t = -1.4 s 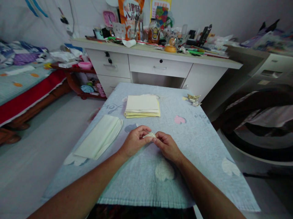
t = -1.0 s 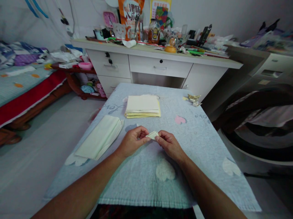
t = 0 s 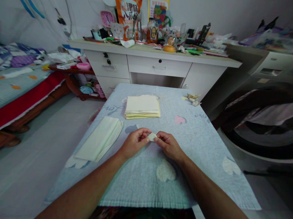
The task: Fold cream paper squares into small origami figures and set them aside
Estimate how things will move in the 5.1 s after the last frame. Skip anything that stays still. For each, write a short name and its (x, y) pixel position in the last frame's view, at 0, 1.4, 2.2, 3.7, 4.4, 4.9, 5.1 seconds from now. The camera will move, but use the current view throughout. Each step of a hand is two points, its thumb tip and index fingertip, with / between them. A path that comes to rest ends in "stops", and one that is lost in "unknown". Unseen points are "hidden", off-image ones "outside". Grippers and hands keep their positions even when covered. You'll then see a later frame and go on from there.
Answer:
left hand: (151, 139)/(151, 134) (154, 138)/(150, 140) (155, 140)/(151, 142) (154, 139)/(150, 140) (153, 137)/(149, 138) stops

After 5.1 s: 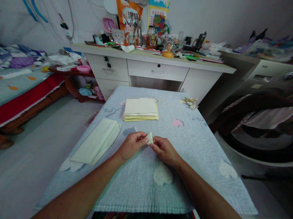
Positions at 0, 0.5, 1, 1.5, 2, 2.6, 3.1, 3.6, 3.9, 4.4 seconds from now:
right hand: (149, 146)/(153, 150) (150, 145)/(151, 150) (153, 144)/(154, 146) (153, 143)/(153, 147) (152, 142)/(152, 145) (152, 143)/(153, 147) (154, 144)/(154, 147) (156, 144)/(153, 146) (154, 141)/(153, 146) (154, 142)/(154, 146)

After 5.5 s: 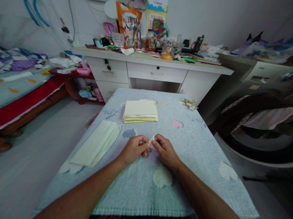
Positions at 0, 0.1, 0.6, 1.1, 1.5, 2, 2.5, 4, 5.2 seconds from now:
small folded cream paper: (152, 142) (152, 142) (153, 148) (154, 150) (150, 141) stops
right hand: (152, 142)/(154, 147) (152, 143)/(154, 146) (153, 142)/(155, 147) (153, 142)/(155, 146) (151, 144)/(153, 150) (151, 146)/(151, 152) (151, 144)/(154, 150) (151, 143)/(152, 146) (150, 144)/(152, 146)

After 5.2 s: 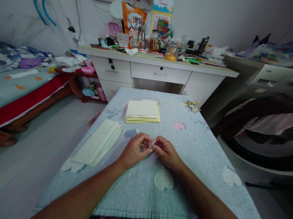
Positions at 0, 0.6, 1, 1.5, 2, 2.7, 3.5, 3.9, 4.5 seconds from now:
left hand: (152, 148)/(152, 143) (152, 147)/(151, 142) (152, 144)/(149, 140) (152, 145)/(148, 141) (153, 148)/(150, 141) (154, 147)/(152, 148) (148, 147)/(149, 147) (150, 148)/(150, 148) (154, 148)/(151, 149)

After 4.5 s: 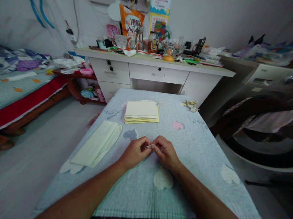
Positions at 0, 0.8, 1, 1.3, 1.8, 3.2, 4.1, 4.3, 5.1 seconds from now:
left hand: (153, 148)/(150, 149) (149, 143)/(151, 144) (149, 144)/(151, 143) (150, 146)/(152, 144) (148, 149)/(150, 147) (148, 144)/(147, 146) stops
right hand: (152, 146)/(152, 149) (156, 148)/(152, 143) (158, 146)/(154, 144) (156, 147)/(152, 145) (154, 148)/(151, 145) (153, 145)/(153, 146) stops

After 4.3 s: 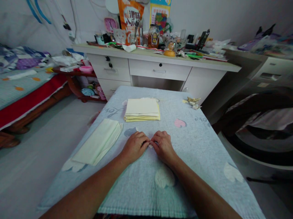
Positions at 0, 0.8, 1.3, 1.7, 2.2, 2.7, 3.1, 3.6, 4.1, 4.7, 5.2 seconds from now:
left hand: (149, 142)/(149, 145) (149, 143)/(149, 145) (148, 143)/(148, 147) (149, 142)/(147, 146) (149, 141)/(147, 144) (148, 141)/(147, 142) (148, 141)/(147, 141) (148, 142)/(147, 140) (148, 141)/(147, 140) stops

